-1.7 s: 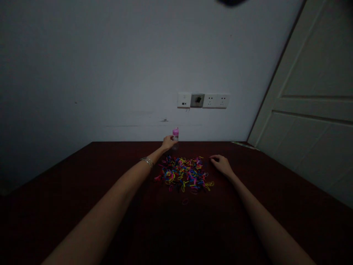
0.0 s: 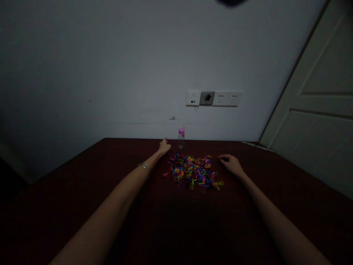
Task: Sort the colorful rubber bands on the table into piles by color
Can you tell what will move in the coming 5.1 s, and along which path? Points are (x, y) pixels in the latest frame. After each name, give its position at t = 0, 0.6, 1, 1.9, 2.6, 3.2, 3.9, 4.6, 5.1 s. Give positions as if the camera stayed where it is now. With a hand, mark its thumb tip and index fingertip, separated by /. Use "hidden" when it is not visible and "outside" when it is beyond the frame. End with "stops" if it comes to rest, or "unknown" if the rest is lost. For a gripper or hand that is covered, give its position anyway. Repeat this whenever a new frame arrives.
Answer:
pink rubber band: (195, 198) (195, 198) (195, 198) (195, 198) (195, 198) (194, 203) (184, 189) (171, 194) (171, 194)
left hand: (170, 147)/(168, 140) (159, 153)/(163, 151) (160, 153)/(165, 152) (161, 148)/(164, 148) (181, 169)/(184, 170) (194, 206)/(192, 197) (178, 187)/(181, 190) (167, 184)/(168, 182) (164, 156)/(162, 159)
right hand: (222, 160)/(218, 158) (222, 161)/(217, 160) (222, 161)/(216, 160) (222, 165)/(217, 163) (220, 177)/(216, 178) (207, 185)/(202, 186) (211, 180)/(205, 181) (215, 189)/(212, 188) (211, 187)/(211, 188)

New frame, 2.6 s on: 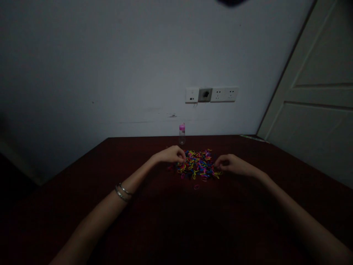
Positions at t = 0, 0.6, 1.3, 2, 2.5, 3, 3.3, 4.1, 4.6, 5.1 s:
pink rubber band: (196, 187) (196, 191) (186, 179) (175, 184) stops
left hand: (183, 162)/(185, 163) (196, 193)/(194, 187) (181, 178)/(184, 180) (171, 176)/(171, 174) (166, 151)/(164, 154) (166, 150)/(163, 155) (165, 150)/(163, 155) (165, 151)/(163, 156) (166, 154)/(165, 156) (164, 170)/(166, 167)
right hand: (219, 168)/(215, 169) (208, 175)/(203, 177) (211, 171)/(205, 172) (214, 179)/(212, 178) (211, 178)/(212, 178) (211, 175)/(212, 176) (210, 176)/(213, 177) (196, 186)/(197, 188) (199, 180)/(198, 180) (210, 163)/(206, 158)

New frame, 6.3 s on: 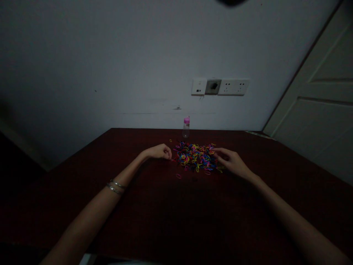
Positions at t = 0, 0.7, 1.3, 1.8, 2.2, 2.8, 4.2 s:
yellow rubber band: (197, 169) (197, 169) (197, 169) (198, 168) (205, 167) (209, 179) (209, 179)
left hand: (169, 159)/(171, 160) (189, 177)/(191, 178) (178, 151)/(176, 154) (172, 149)/(170, 152) stops
right hand: (216, 156)/(211, 151) (217, 166)/(215, 164) (202, 171)/(202, 169) (200, 170)/(200, 172) (207, 170)/(207, 172) (214, 178)/(213, 181) (225, 164)/(224, 165)

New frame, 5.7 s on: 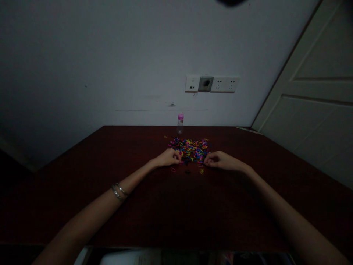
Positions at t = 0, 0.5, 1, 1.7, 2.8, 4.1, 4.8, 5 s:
pink rubber band: hidden (179, 158) (175, 167) (175, 171) stops
left hand: (180, 163)/(181, 164) (177, 160)/(178, 162) (175, 165)/(175, 167) (173, 162)/(173, 164) (181, 156)/(180, 159) (168, 156)/(168, 155) (164, 153)/(165, 154) (163, 155)/(164, 156)
right hand: (208, 165)/(205, 167) (207, 165)/(205, 166) (209, 161)/(207, 164) (203, 163)/(203, 163) (199, 157)/(200, 160) (205, 155)/(204, 157) stops

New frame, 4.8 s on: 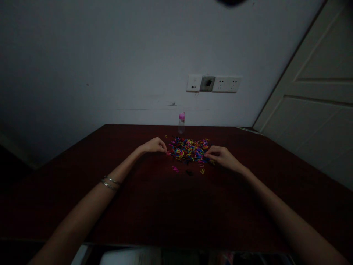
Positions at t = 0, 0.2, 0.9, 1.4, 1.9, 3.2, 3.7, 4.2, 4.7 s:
red rubber band: hidden hidden (168, 150) (173, 152) (190, 163) (211, 173) stops
left hand: (165, 152)/(166, 153) (164, 154)/(165, 154) (165, 149)/(165, 151) (171, 152)/(171, 153) (187, 163)/(188, 164) (171, 147)/(170, 149) (167, 152)/(166, 152) (168, 156)/(166, 156) (167, 156)/(166, 157)
right hand: (206, 155)/(205, 157) (206, 156)/(205, 158) (206, 156)/(205, 158) (205, 155)/(203, 157) (195, 165)/(193, 164) (217, 165)/(215, 167) (218, 158)/(217, 160) stops

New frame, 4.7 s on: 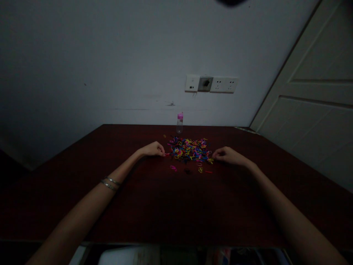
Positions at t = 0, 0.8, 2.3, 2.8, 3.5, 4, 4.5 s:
red rubber band: (166, 155) (203, 167) (209, 175) stops
yellow rubber band: (211, 160) (211, 160) (212, 157) (201, 169) (201, 174) stops
left hand: (165, 156)/(164, 157) (202, 166)/(202, 167) (176, 146)/(177, 148) (170, 145)/(171, 147) (164, 154)/(167, 153) (163, 154)/(165, 155) (166, 154)/(167, 155)
right hand: (214, 158)/(213, 160) (215, 156)/(213, 158) (213, 156)/(214, 158) (203, 167)/(204, 170) (206, 161)/(206, 163) stops

